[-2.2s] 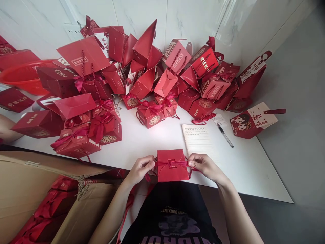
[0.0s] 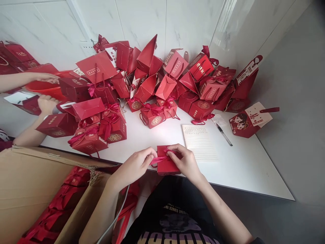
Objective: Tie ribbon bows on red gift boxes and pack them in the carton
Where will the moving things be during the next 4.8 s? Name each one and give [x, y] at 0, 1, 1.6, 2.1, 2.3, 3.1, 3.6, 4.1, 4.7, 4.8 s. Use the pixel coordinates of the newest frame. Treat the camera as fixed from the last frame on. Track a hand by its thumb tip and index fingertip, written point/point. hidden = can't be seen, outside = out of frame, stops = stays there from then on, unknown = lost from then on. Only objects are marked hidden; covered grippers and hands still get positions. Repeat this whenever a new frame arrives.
left hand: [154, 155]/[157, 160] [169, 143]/[169, 146] [163, 155]/[165, 157] [164, 154]/[167, 156] [166, 154]/[167, 154] [169, 153]/[167, 153] [168, 149]/[168, 153] stops
right hand: [169, 152]/[166, 150] [168, 154]/[172, 152] [168, 153]/[169, 153] [173, 154]/[170, 151] [173, 154]/[170, 151] [173, 152]/[171, 150] [175, 151]/[172, 153] [176, 156]/[172, 159] stops

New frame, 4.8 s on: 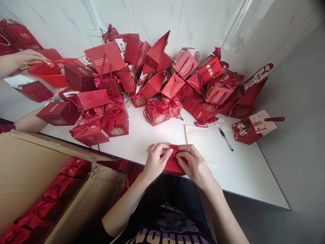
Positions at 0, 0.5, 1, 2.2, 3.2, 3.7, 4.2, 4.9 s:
left hand: [170, 150]/[170, 152] [168, 149]/[167, 153] [167, 156]/[167, 160] [166, 160]/[166, 165] [162, 153]/[160, 159] [162, 152]/[160, 159] [170, 154]/[171, 155] [171, 156]/[174, 157]
right hand: [179, 157]/[176, 158] [189, 159]/[185, 160] [186, 156]/[188, 168] [181, 160]/[182, 161] [183, 157]/[188, 164] [195, 150]/[196, 158] [163, 143]/[162, 145] [163, 140]/[163, 145]

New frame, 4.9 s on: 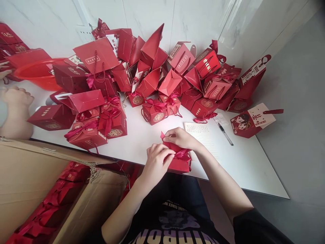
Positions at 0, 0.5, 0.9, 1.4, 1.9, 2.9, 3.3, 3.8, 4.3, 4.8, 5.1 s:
red gift box with satin ribbon: [177, 158] [178, 160] [179, 159] [179, 160] [176, 158] [177, 160] [180, 157] [169, 152] [171, 151] [172, 151] [173, 153]
left hand: [172, 155]/[175, 155] [174, 155]/[175, 158] [177, 154]/[175, 158] [176, 154]/[174, 158] [167, 151]/[163, 150] [167, 153]/[163, 159] [172, 168]/[165, 149] [159, 149]/[161, 143] [161, 143]/[164, 143] [169, 148]/[170, 148] [170, 151]/[172, 150]
right hand: [163, 139]/[164, 144] [178, 129]/[177, 135] [191, 145]/[193, 150] [182, 131]/[184, 131] [185, 158]/[195, 168] [188, 154]/[195, 163] [202, 149]/[193, 147] [191, 159]/[191, 172] [163, 172]/[168, 187] [169, 175]/[174, 187] [189, 167]/[193, 178]

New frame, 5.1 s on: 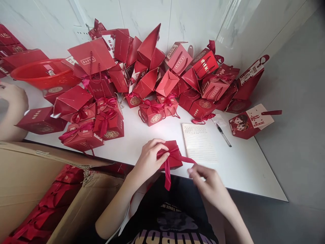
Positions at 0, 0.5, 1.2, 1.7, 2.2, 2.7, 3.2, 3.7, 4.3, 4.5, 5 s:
left hand: [166, 153]/[168, 152] [168, 155]/[169, 156] [159, 145]/[158, 147] [164, 144]/[158, 152] [158, 148]/[160, 147] [160, 145]/[159, 144] [161, 146]/[154, 155] [159, 145]/[155, 155] [157, 151]/[161, 147] [161, 152]/[163, 151] [168, 153]/[166, 152]
right hand: [184, 169]/[189, 181] [182, 166]/[185, 176] [188, 143]/[190, 157] [175, 150]/[178, 157] [177, 151]/[180, 159] [177, 150]/[179, 158] [177, 149]/[179, 157] [180, 147]/[181, 156] [184, 155]/[183, 154] [165, 173]/[161, 162] [173, 170]/[170, 171]

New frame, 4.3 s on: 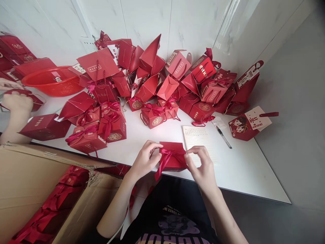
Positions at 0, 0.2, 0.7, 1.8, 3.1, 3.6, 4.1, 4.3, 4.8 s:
left hand: [159, 153]/[163, 148] [162, 153]/[165, 152] [170, 154]/[168, 153] [165, 146]/[165, 148] [169, 149]/[169, 153] [163, 145]/[169, 150] [164, 149]/[167, 154] [167, 155]/[164, 158] [172, 150]/[169, 153]
right hand: [185, 155]/[184, 155] [167, 174]/[163, 163] [175, 171]/[171, 171] [174, 171]/[171, 171] unknown

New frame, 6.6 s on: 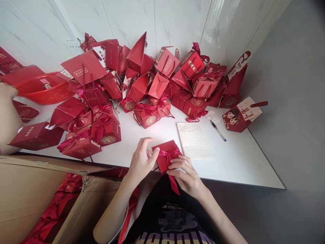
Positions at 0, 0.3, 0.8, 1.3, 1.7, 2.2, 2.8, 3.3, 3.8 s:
red gift box with satin ribbon: [168, 157] [168, 157] [170, 157] [170, 156] [171, 155] [171, 156] [173, 156] stops
left hand: [159, 149]/[157, 145] [160, 151]/[157, 155] [162, 149]/[158, 155] [160, 150]/[159, 157] [161, 149]/[160, 156] [164, 148]/[160, 156] [163, 148]/[160, 155] [164, 148]/[160, 153] [161, 150]/[159, 144]
right hand: [174, 172]/[168, 174] [176, 175]/[166, 174] [179, 145]/[186, 157] [178, 147]/[183, 155] [181, 145]/[184, 154] [165, 173]/[160, 169] [154, 204]/[151, 203] [188, 146]/[191, 157] [187, 157]/[186, 146]

